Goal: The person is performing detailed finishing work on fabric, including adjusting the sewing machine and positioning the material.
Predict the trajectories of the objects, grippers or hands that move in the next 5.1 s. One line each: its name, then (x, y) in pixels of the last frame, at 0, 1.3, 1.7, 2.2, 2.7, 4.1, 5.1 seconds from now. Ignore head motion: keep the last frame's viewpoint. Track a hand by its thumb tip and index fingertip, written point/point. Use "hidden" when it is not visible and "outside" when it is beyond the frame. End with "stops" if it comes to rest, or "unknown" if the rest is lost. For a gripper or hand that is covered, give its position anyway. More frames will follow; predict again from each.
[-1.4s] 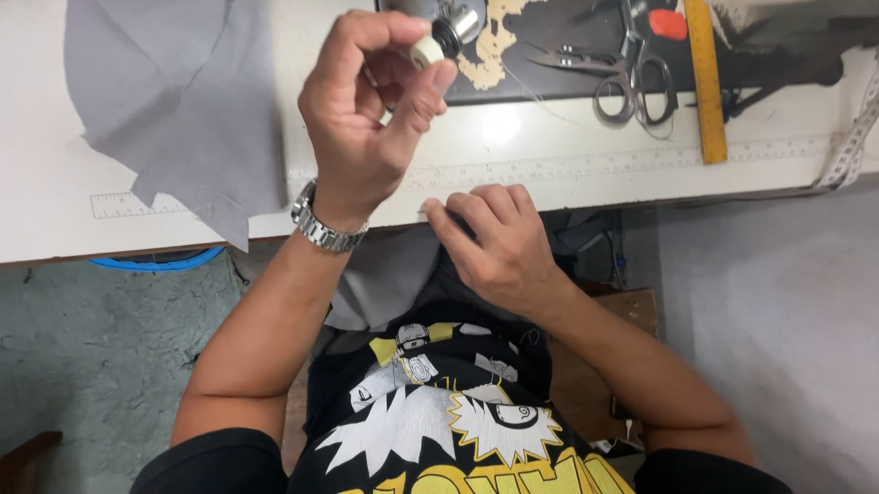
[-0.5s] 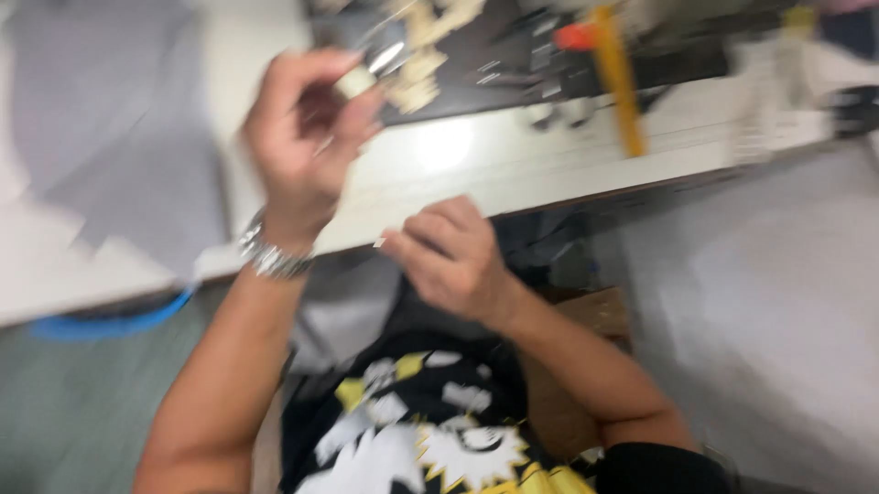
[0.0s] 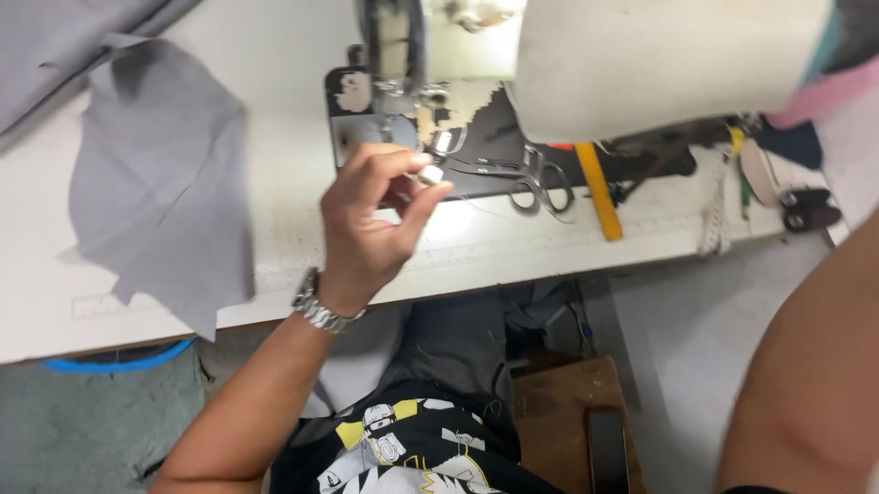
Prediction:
thread tension assembly with white knob: (435, 162) (435, 127) (435, 122) stops
small black screwdriver: hidden (467, 102) hidden hidden hidden (508, 117) (508, 117)
light sewing thread: hidden (462, 65) (462, 65) (462, 65) (385, 129) (397, 129) (441, 162)
left hand: (446, 185)/(427, 164) (453, 149)/(427, 136) (447, 142)/(428, 134) (405, 145)/(377, 135) (376, 136)/(375, 140) (372, 136)/(369, 125) (408, 131)/(405, 135)
right hand: (822, 250)/(789, 267) (450, 125)/(450, 125) (444, 134)/(450, 137) (450, 129)/(452, 136) (456, 119)/(452, 138) (427, 140)/(435, 143) (462, 175)/(471, 171)

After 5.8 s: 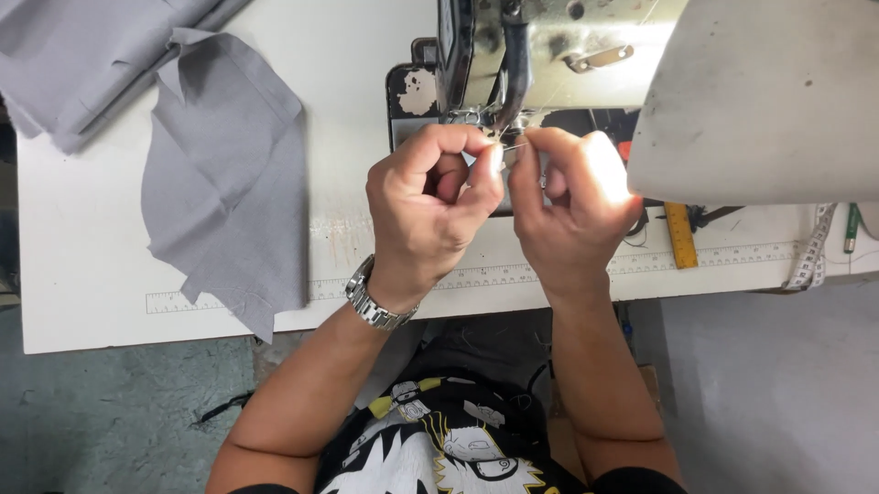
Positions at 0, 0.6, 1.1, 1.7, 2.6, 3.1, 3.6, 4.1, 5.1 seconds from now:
light sewing thread: (511, 147) (475, 168) (526, 170) (503, 156) (514, 168) (514, 136) (505, 152) (526, 164) (492, 151)
left hand: (494, 154)/(486, 158) (409, 159)/(412, 173) (511, 175)/(507, 190) (493, 184)/(487, 185) (497, 147)/(507, 129) (476, 146)/(486, 136) (475, 162)/(484, 159) (485, 166)/(490, 168) (462, 174)/(474, 173)
right hand: (530, 136)/(523, 146) (514, 179)/(516, 182) (517, 186)/(549, 243) (516, 162)/(517, 162) (525, 179)/(525, 172) (535, 134)/(536, 131) (506, 167)/(531, 146) (534, 136)/(528, 143) (494, 153)/(495, 186)

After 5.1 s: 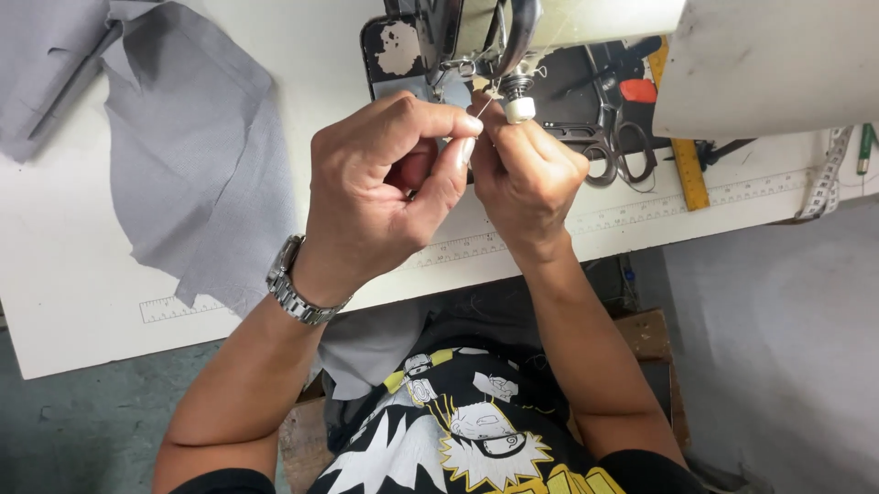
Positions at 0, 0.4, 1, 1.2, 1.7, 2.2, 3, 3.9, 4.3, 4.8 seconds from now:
light sewing thread: (485, 107) (502, 133) (505, 119) (480, 143) (465, 286) (510, 341) (445, 342) (434, 227) (424, 160) (407, 179)
left hand: (458, 136)/(473, 134) (464, 133)/(477, 131) (454, 123)/(457, 82) (433, 142)/(439, 151) (438, 337)/(461, 349) (512, 404)/(521, 427) (420, 303)/(450, 300) (409, 311)/(428, 330) (352, 201)/(386, 211) (352, 218)/(376, 243)
right hand: (487, 109)/(492, 146) (506, 147)/(511, 135) (517, 140)/(523, 127) (496, 155)/(499, 148) (496, 180)/(499, 170) (489, 323)/(480, 309) (497, 394)/(469, 342) (514, 76)/(505, 82) (453, 143)/(451, 146) (431, 154)/(462, 100)

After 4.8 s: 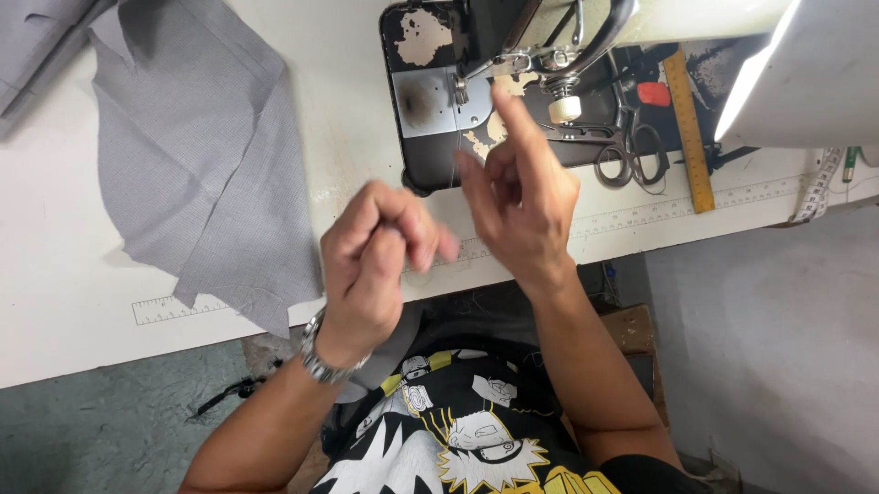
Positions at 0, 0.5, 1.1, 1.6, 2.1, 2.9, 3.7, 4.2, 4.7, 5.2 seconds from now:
light sewing thread: (455, 178) (484, 266) (480, 301) (482, 152) (478, 149) (470, 138) (623, 23) stops
left hand: (394, 217)/(414, 244) (483, 379)/(492, 399) (459, 181)/(455, 152) (472, 151)/(466, 147) (460, 81)/(455, 92) (442, 143)/(466, 132) (546, 190)/(530, 150) (567, 108)/(568, 91) stops
right hand: (460, 151)/(503, 97) (502, 301)/(474, 264) (499, 333)/(481, 333) (484, 167)/(477, 162) (493, 161)/(489, 141) (500, 311)/(493, 279) (611, 98)/(605, 96) (567, 158)/(576, 132) (633, 71)/(649, 97) (668, 71)/(675, 79)

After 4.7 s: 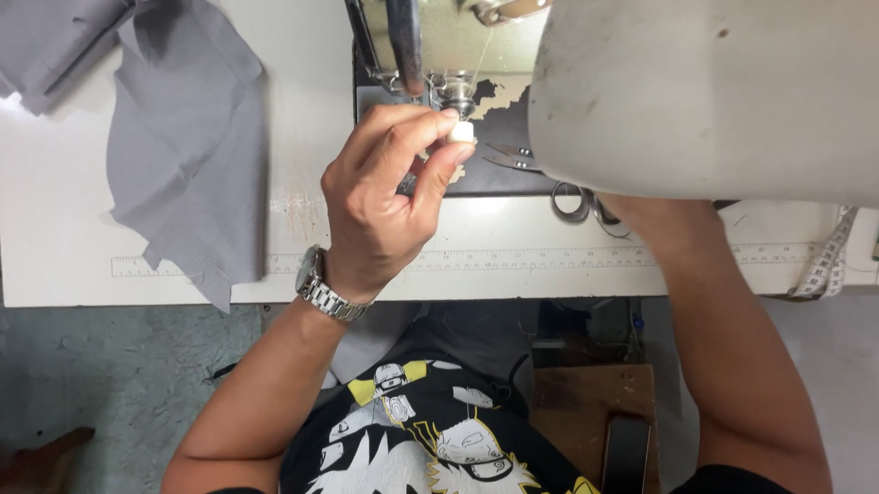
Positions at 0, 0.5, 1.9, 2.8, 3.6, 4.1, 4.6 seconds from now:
right hand: (604, 110)/(611, 138) (646, 114)/(649, 122) (533, 86)/(569, 125) (524, 105)/(562, 132) (502, 105)/(546, 132) (512, 105)/(508, 92) (517, 100)/(504, 91)

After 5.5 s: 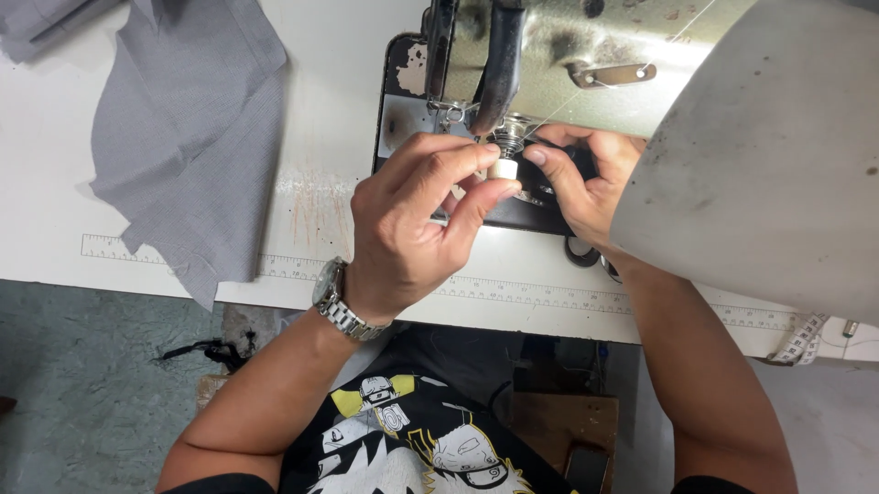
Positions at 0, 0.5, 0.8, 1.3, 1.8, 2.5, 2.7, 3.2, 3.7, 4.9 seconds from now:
left hand: (508, 181)/(493, 155) (509, 189)/(407, 97) (511, 181)/(397, 61) (509, 182)/(389, 56) (496, 174)/(406, 70) (505, 184)/(412, 71) (499, 179)/(412, 72) (521, 167)/(526, 152) (531, 146)/(532, 163) (534, 133)/(555, 152)
right hand: (536, 146)/(551, 136) (544, 149)/(532, 145) (538, 141)/(526, 146) (540, 140)/(531, 138) (539, 139)/(542, 187) (540, 140)/(533, 170) (536, 139)/(538, 190) (549, 135)/(541, 149) (545, 120)/(536, 173) (552, 127)/(545, 183)

